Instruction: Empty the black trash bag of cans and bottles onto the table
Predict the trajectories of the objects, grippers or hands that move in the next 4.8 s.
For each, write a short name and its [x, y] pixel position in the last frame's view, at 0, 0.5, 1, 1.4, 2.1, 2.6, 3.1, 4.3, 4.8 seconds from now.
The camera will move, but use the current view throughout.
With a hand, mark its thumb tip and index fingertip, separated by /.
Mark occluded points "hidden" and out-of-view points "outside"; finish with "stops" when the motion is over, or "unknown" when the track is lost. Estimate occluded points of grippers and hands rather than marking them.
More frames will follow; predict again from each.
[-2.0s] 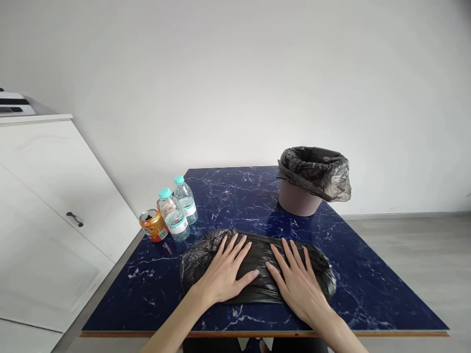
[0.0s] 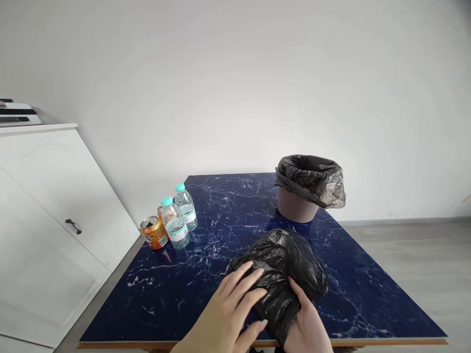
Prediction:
black trash bag: [280, 275] [285, 282] [287, 273] [283, 272] [271, 261] [248, 233] [245, 233] [273, 193] [280, 192]
mauve waste bin with black liner: [303, 187] [303, 187] [303, 187] [303, 187] [303, 187] [303, 187] [302, 188] [329, 212] [335, 217]
left hand: [261, 319]/[270, 289] [275, 303]/[286, 271] unknown

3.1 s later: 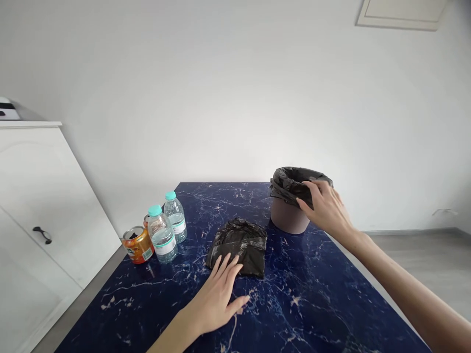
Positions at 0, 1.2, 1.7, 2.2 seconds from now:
black trash bag: [238, 247] [268, 204] [274, 203] [274, 208]
mauve waste bin with black liner: [296, 200] [322, 225] [327, 231] [327, 231]
left hand: [245, 294]/[246, 264] [277, 221]/[275, 215] [282, 224]/[285, 219] [264, 224]/[265, 218]
right hand: [300, 197]/[303, 181] [369, 235]/[366, 207] unknown

